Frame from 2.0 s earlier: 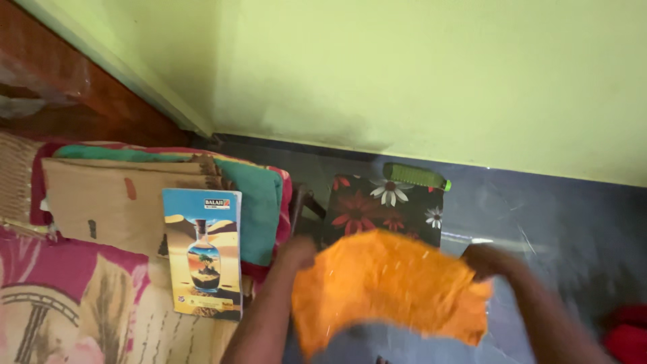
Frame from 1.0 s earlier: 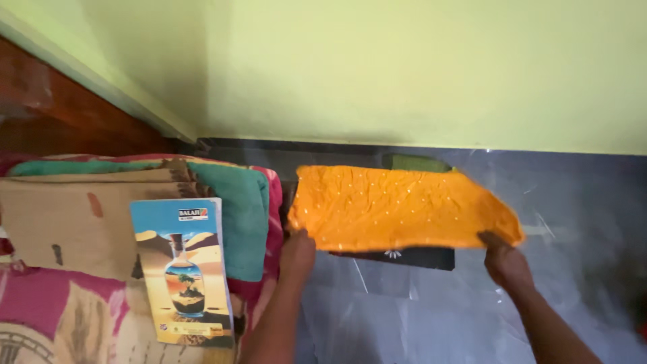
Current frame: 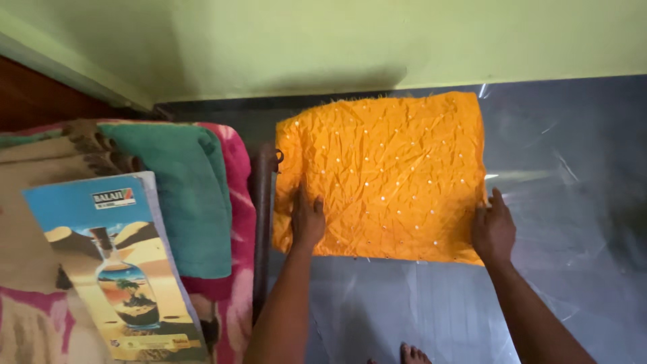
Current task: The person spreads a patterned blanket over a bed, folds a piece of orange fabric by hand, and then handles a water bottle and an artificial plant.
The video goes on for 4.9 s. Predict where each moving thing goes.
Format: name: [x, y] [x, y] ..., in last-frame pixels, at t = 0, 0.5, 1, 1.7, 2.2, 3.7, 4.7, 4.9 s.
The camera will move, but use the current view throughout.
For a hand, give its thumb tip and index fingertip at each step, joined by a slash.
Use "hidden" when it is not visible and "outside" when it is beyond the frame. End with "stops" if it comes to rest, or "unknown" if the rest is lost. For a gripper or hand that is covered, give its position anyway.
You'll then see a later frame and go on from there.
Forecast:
orange fabric with sequins: [384, 178] [393, 178] [367, 175] [364, 167] [367, 168] [266, 346] stops
small black floral stool: [396, 174] [387, 170] [362, 168] [359, 174] [361, 178] [361, 212] stops
left hand: [321, 197]/[302, 181] [331, 201]/[305, 185] [308, 204]/[284, 193] [305, 196]/[280, 184] [311, 205]/[281, 191] outside unknown
right hand: [481, 206]/[496, 189] [464, 193]/[471, 180] [436, 186]/[445, 172] [433, 182]/[441, 169] [432, 193]/[449, 176] outside/[475, 284] outside outside

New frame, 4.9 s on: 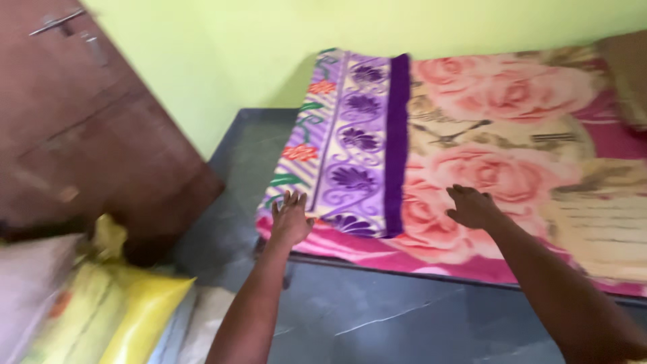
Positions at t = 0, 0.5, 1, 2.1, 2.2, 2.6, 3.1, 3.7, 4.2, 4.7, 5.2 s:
left hand: [315, 219]/[303, 192] [215, 203]/[198, 181] [188, 151]/[173, 130] [173, 98]/[165, 79] [180, 87]/[173, 67] [206, 54]/[202, 38] [242, 42]/[246, 28] [291, 54]/[303, 42] [310, 67]/[324, 60] [303, 87]/[316, 81] [298, 103]/[309, 95]
right hand: [450, 215]/[451, 190] [342, 178]/[341, 157] [288, 132]/[288, 114] [228, 99]/[233, 77] [237, 93]/[243, 71] [264, 64]/[271, 46] [288, 72]/[302, 59] [307, 111]/[326, 107] [293, 127]/[309, 129] [286, 124]/[299, 126] [287, 137]/[295, 134]

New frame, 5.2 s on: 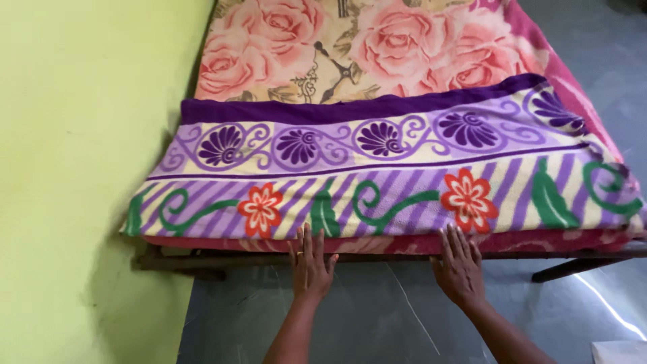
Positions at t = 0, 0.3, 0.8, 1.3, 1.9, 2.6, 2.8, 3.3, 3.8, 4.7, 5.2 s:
mattress with pink rose-print cover: [349, 56] [357, 89] [333, 114] [333, 112] [310, 135] [325, 116] [326, 101] [344, 44] stops
left hand: [337, 254]/[320, 228] [348, 249]/[329, 222] [351, 243]/[331, 224] [352, 241]/[331, 223] [350, 243]/[331, 223] [351, 239]/[332, 219] [350, 242]/[331, 219] [331, 289]/[323, 253] [373, 260]/[358, 210] [522, 102]/[507, 59] outside
right hand: [434, 260]/[443, 230] [422, 252]/[435, 227] [416, 236]/[428, 224] [414, 235]/[426, 223] [414, 236]/[426, 222] [414, 233]/[424, 219] [411, 241]/[422, 223] [455, 276]/[450, 244] [597, 265]/[597, 210] outside outside

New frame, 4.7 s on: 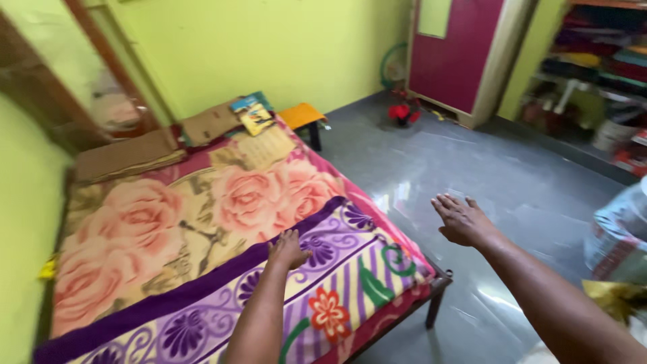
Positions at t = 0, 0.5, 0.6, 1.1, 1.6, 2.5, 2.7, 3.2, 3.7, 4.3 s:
left hand: [314, 253]/[296, 229] [390, 198]/[376, 177] [403, 188]/[388, 169] [415, 159]/[398, 144] [394, 128]/[377, 119] [353, 106]/[333, 99] [335, 114]/[315, 111] [295, 118]/[276, 118] [301, 133]/[287, 137] [323, 153]/[317, 160]
right hand: [444, 229]/[436, 200] [511, 183]/[505, 155] [523, 169]/[516, 143] [523, 128]/[513, 107] [489, 77]/[480, 62] [394, 54]/[381, 42] [371, 59]/[357, 48] [322, 59]/[309, 51] [292, 85]/[279, 80] [298, 128]/[286, 129]

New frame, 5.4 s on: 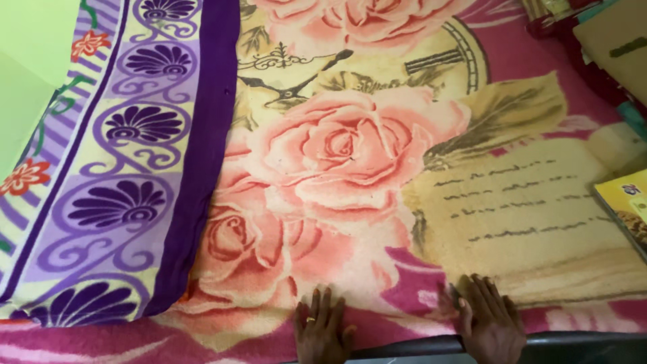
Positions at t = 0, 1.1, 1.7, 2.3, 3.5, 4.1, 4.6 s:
mattress with pink rose-print cover: [323, 91] [327, 91] [332, 79] stops
left hand: [354, 323]/[339, 296] [350, 313]/[341, 297] [361, 363]/[347, 327] outside outside outside outside
right hand: [464, 297]/[471, 277] [463, 299]/[463, 281] outside/[483, 346] outside unknown

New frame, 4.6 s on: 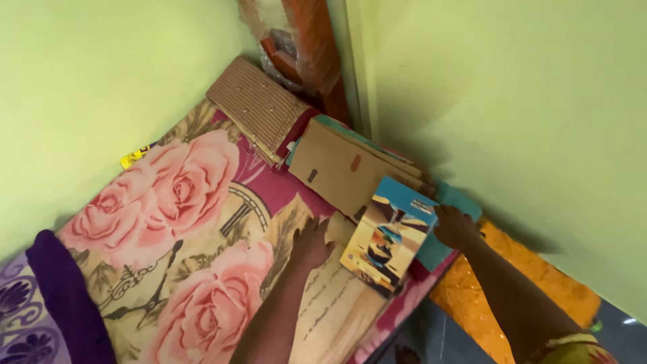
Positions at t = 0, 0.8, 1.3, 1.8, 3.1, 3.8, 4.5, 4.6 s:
Balaji notebook with bottle picture: [389, 235] [388, 226] [523, 259] outside outside outside outside outside
left hand: [334, 244]/[325, 219] [339, 232]/[327, 199] [457, 247]/[454, 245] outside outside outside outside outside
right hand: [438, 230]/[437, 207] [414, 215]/[410, 205] [629, 361]/outside outside unknown

